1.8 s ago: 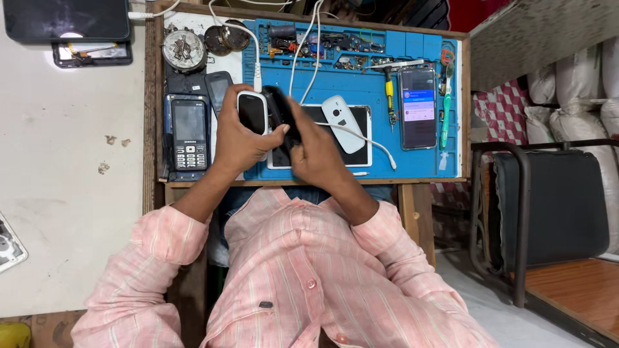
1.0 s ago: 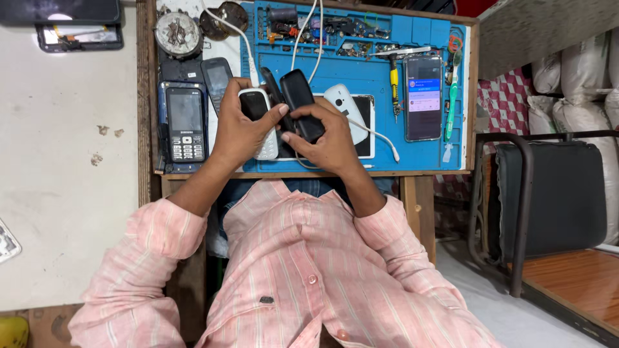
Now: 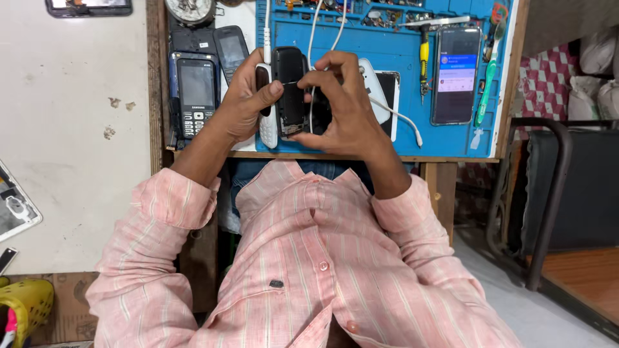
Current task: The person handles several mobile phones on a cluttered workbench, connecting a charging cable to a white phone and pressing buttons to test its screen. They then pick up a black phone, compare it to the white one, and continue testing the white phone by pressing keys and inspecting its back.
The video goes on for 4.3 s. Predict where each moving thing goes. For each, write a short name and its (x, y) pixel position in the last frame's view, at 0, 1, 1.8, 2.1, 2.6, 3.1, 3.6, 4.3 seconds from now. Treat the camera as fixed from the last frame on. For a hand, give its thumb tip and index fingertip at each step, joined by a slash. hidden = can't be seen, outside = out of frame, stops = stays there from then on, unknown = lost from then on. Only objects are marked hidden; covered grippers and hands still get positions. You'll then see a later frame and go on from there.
white keypad phone: (266, 104) (333, 114) (237, 91) (249, 96) (260, 100) (254, 87) stops
black keypad phone: (291, 91) (355, 91) (331, 77) (314, 78) (287, 85) stops
black phone battery: hidden hidden (245, 100) (256, 106) (264, 113) (281, 108) (345, 79) (334, 68)
white charging cable: (267, 19) (345, 29) (189, 23) (210, 30) (237, 35) (237, 32) (221, 37) (228, 33)
left hand: (282, 85)/(288, 57) (336, 138)/(322, 99) (220, 56)/(236, 47) (225, 60)/(252, 40) (244, 66)/(273, 34) (222, 52)/(270, 50) (215, 53)/(262, 49) (225, 55)/(269, 48)
right hand: (293, 134)/(306, 83) (362, 83)/(325, 93) (330, 95)/(339, 72) (309, 104)/(338, 67) (270, 151)/(269, 88) (291, 114)/(305, 95) (331, 89)/(326, 54) (341, 68)/(333, 56)

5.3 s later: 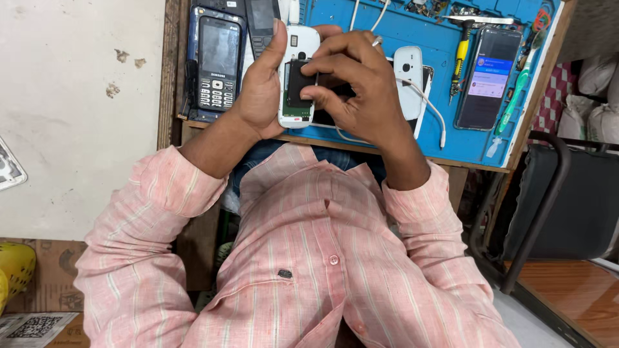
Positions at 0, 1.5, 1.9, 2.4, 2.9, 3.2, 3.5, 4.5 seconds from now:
white keypad phone: (298, 76) (301, 79) (301, 80) (297, 76) (353, 57) (357, 62) stops
white charging cable: (294, 9) (293, 15) (294, 17) outside outside outside outside outside
left hand: (273, 24)/(335, 36) (274, 26)/(334, 39) (275, 27)/(332, 41) (273, 20)/(322, 38) (324, 42)/(337, 28) (332, 53)/(334, 43) (332, 54)/(334, 44) (336, 58)/(333, 48)
right hand: (298, 94)/(311, 64) (306, 110)/(311, 81) (307, 111)/(312, 81) (299, 136)/(310, 89) (376, 111)/(371, 75) (395, 106)/(376, 69) (402, 103)/(376, 66) (408, 97)/(359, 58)

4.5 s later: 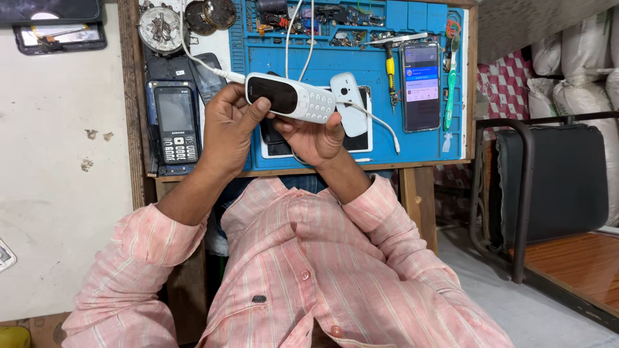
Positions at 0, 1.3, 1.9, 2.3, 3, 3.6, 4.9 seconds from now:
white keypad phone: (290, 98) (264, 103) (251, 98) (265, 104) (272, 105) (272, 106) (268, 94)
white charging cable: (185, 43) (224, 10) (218, 15) (252, 40) (257, 23) (258, 27) (231, 29)
left hand: (267, 100)/(265, 92) (260, 111)/(253, 88) (258, 108)/(246, 91) (269, 111)/(260, 99) (276, 111)/(270, 99) (276, 111)/(271, 101) (271, 105)/(258, 73)
right hand: (340, 118)/(292, 96) (284, 160)/(278, 82) (268, 151)/(270, 95) (285, 136)/(282, 100) (291, 128)/(287, 98) (291, 129)/(286, 100) (276, 127)/(282, 108)

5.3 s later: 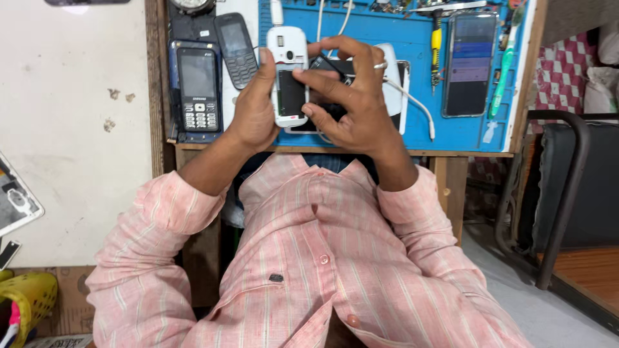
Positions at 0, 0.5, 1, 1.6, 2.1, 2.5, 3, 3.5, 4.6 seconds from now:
white charging cable: (276, 10) (286, 23) (289, 27) (287, 28) (288, 29) (288, 29) (288, 30) (289, 27) (284, 23)
left hand: (261, 52)/(315, 49) (298, 78)/(313, 60) (299, 76)/(307, 55) (298, 75)/(310, 56) (294, 73)/(308, 56) (294, 71)/(314, 57) (288, 67)/(315, 59) (286, 67)/(316, 53) (292, 71)/(312, 58)
right hand: (303, 110)/(301, 74) (312, 115)/(304, 73) stops

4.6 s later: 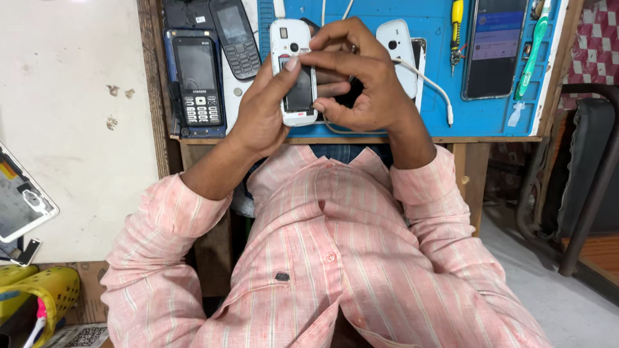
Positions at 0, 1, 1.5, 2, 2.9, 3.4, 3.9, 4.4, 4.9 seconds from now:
white keypad phone: (294, 72) (282, 60) (410, 67) (349, 99) (346, 106) (345, 102) stops
black phone battery: (299, 90) (299, 77) (420, 65) (349, 99) (346, 103) (344, 100) stops
white charging cable: (280, 7) outside (279, 38) (290, 5) outside outside outside outside outside
left hand: (291, 60)/(314, 44) (278, 58)/(284, 11) (351, 164)/(362, 149) (344, 114)/(361, 71) (340, 119)/(355, 71) (338, 116)/(355, 72) (338, 116)/(356, 70) (337, 110)/(357, 97) (331, 110)/(353, 107)
right hand: (316, 108)/(306, 57) (308, 102)/(322, 55) (441, 66)/(446, 43) (362, 95)/(364, 63) (358, 106)/(363, 66) (358, 103)/(360, 65) (356, 104)/(360, 65) (358, 100)/(365, 64) (349, 105)/(368, 71)

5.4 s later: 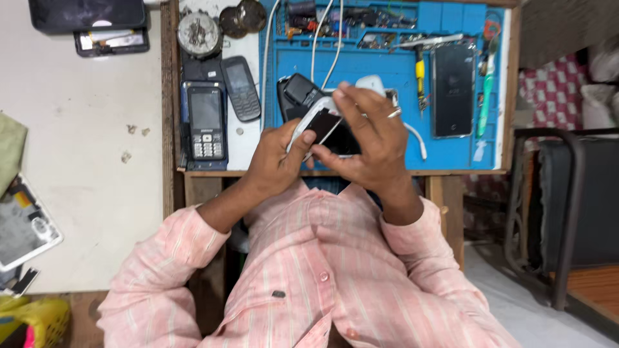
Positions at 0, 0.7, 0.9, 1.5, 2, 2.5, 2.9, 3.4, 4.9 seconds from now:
white keypad phone: (314, 126) (322, 122) (325, 129) (369, 113) (323, 164) (323, 152) (314, 121) (304, 108) (301, 102)
white charging cable: (265, 58) (268, 57) (277, 60) (440, 62) (380, 83) (364, 63) (345, 26) (321, 44) (310, 48)
left hand: (311, 131)/(316, 140) (333, 151)/(317, 125) (344, 188)/(314, 122) (350, 184)/(343, 139) (320, 165)/(337, 141) (325, 150)/(326, 143) (314, 116)/(311, 112) (303, 102)/(299, 101) (302, 95)/(291, 97)
right hand: (312, 145)/(336, 94) (317, 134)/(323, 102) (323, 142)/(324, 106) (393, 124)/(357, 98) (352, 143)/(300, 148) (344, 132)/(296, 144) (344, 120)/(309, 127) (334, 178)/(329, 149) (317, 120)/(312, 112)

